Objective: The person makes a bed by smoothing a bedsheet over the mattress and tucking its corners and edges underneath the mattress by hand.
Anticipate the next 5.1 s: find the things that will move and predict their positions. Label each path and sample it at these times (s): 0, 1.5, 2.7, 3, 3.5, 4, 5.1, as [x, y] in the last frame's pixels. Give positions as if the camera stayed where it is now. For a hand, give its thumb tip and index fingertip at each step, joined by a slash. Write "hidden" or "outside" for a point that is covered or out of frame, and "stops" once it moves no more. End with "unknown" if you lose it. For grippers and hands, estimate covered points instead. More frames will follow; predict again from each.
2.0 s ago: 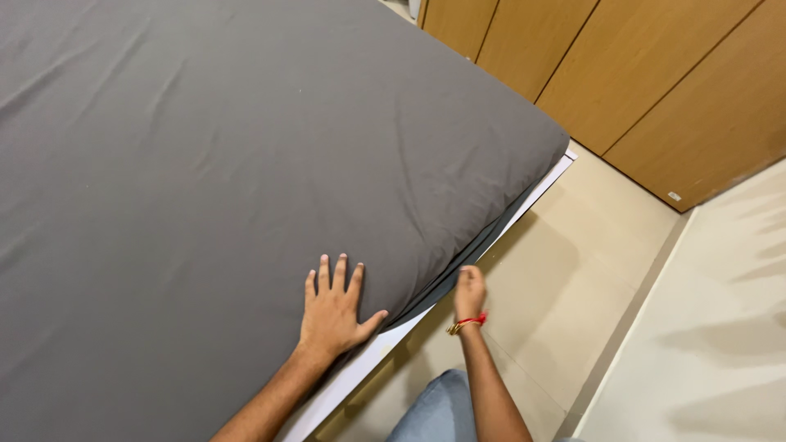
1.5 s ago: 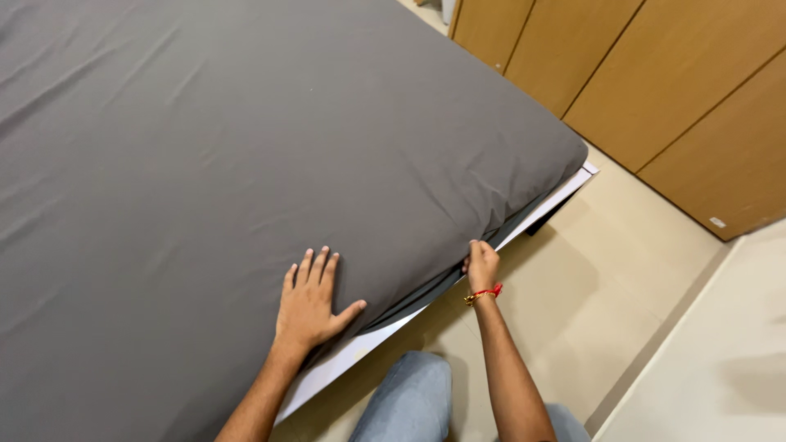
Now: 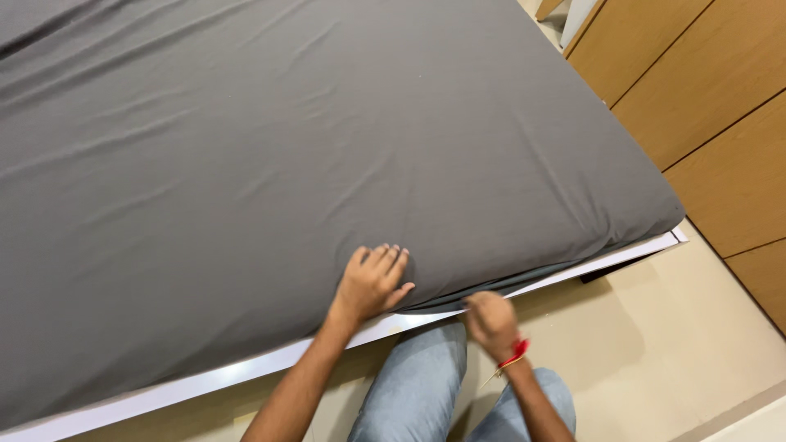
grey bedsheet: [307, 166] [303, 171] [332, 154] [329, 153] [328, 143] [318, 143] [360, 146]
left hand: [410, 287]/[404, 250] [386, 301]/[397, 266] [442, 284]/[450, 259] [440, 282]/[450, 261] [439, 289]/[449, 260] [450, 284]/[463, 259] [469, 288]/[474, 255]
right hand: [471, 307]/[471, 299] [385, 337]/[403, 301] [472, 306]/[483, 285] [466, 302]/[481, 283] [450, 312]/[459, 293] [476, 299]/[486, 283] [505, 284]/[512, 266]

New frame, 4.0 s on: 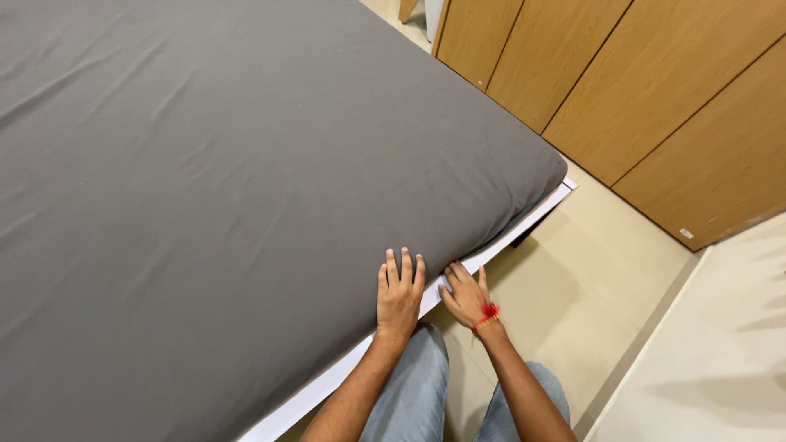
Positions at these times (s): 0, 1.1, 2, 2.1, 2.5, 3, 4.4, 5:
grey bedsheet: [239, 184] [284, 176] [283, 159] [289, 154] [304, 160] [310, 168] [298, 155] [289, 164]
left hand: [411, 281]/[416, 255] [429, 278]/[425, 247] [438, 245]/[435, 223] [439, 246]/[437, 222] [452, 251]/[441, 215] [448, 247]/[436, 213] [462, 243]/[452, 205] [460, 245]/[449, 206]
right hand: [439, 286]/[444, 267] [460, 263]/[462, 244] [472, 264]/[465, 253] [480, 255]/[476, 243] [488, 243]/[479, 233] [494, 211]/[496, 213] [505, 232]/[491, 218] [500, 237]/[489, 218]

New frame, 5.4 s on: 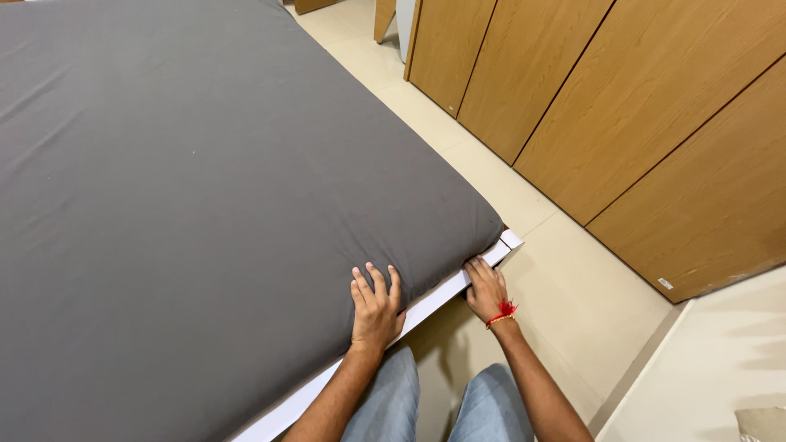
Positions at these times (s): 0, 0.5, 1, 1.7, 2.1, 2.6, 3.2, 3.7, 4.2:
grey bedsheet: [209, 209] [229, 206] [233, 202] [206, 211] [102, 251] [92, 265] [103, 268] [118, 251] [142, 229]
left hand: [402, 310]/[387, 267] [411, 302]/[402, 253] [423, 293]/[411, 245] [430, 290]/[424, 241] [301, 295]/[276, 268] outside outside [157, 361]/[128, 336] [131, 400]/[98, 369]
right hand: [474, 289]/[467, 263] [497, 239]/[504, 235] [503, 232]/[507, 233] [459, 231]/[462, 213] [432, 230]/[436, 205] [413, 226]/[428, 197] [270, 325]/[276, 276] [292, 325]/[291, 280] [441, 245]/[450, 228]

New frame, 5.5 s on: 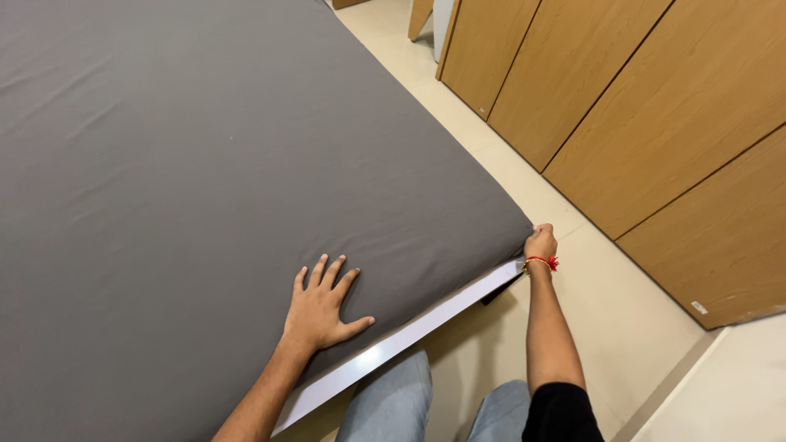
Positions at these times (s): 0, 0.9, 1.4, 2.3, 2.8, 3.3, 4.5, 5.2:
grey bedsheet: [221, 203] [228, 203] [229, 205] [77, 274] [3, 299] outside outside outside
left hand: [372, 321]/[353, 269] [378, 318]/[361, 265] [376, 326]/[360, 271] outside outside outside outside outside
right hand: [539, 224]/[539, 226] [519, 261]/[546, 240] [529, 238]/[534, 233] [391, 286]/[380, 251] [184, 352]/[183, 286] outside outside outside

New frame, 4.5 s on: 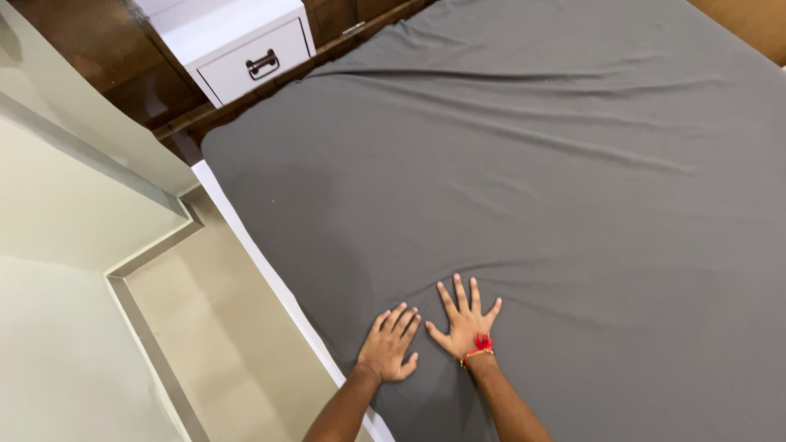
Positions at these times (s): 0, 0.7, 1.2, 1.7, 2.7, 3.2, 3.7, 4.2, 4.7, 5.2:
grey bedsheet: [516, 215] [487, 209] [462, 169] [422, 141] [376, 100] [379, 102] [393, 100] [405, 105] [427, 99] [453, 78]
left hand: [413, 355]/[415, 315] [409, 347]/[411, 305] [287, 202]/[276, 191] [214, 145]/[199, 143] [241, 137]/[228, 123] [271, 152]/[242, 115] [272, 152]/[250, 123] [289, 136]/[286, 108] [284, 154]/[294, 113] [296, 131]/[296, 113]
right hand: [427, 325]/[440, 284] [417, 305]/[431, 268] [386, 222]/[398, 197] [353, 171]/[366, 147] [281, 127]/[273, 91] [276, 129]/[257, 108] [302, 116]/[291, 91] [301, 114]/[293, 93] [315, 117]/[311, 87] [316, 112]/[314, 85]

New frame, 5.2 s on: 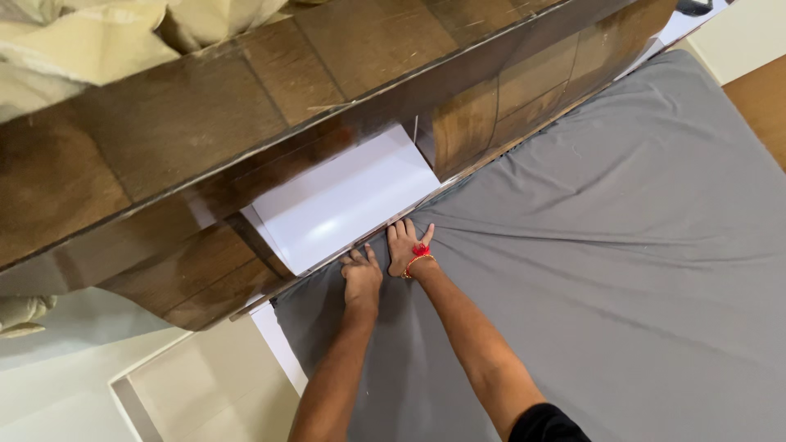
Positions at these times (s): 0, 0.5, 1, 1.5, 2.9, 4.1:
grey bedsheet: [565, 270] [563, 261] [566, 261] [562, 248] [546, 244] [597, 250]
left hand: [363, 269]/[364, 245] [360, 267]/[365, 239] [381, 291]/[388, 246] [455, 255]/[440, 221] [457, 256]/[433, 216] [486, 253]/[493, 210]
right hand: [397, 266]/[394, 226] [471, 222]/[472, 207] [491, 196]/[493, 192] [481, 197]/[478, 187] [462, 236]/[450, 209] [496, 213]/[523, 179]

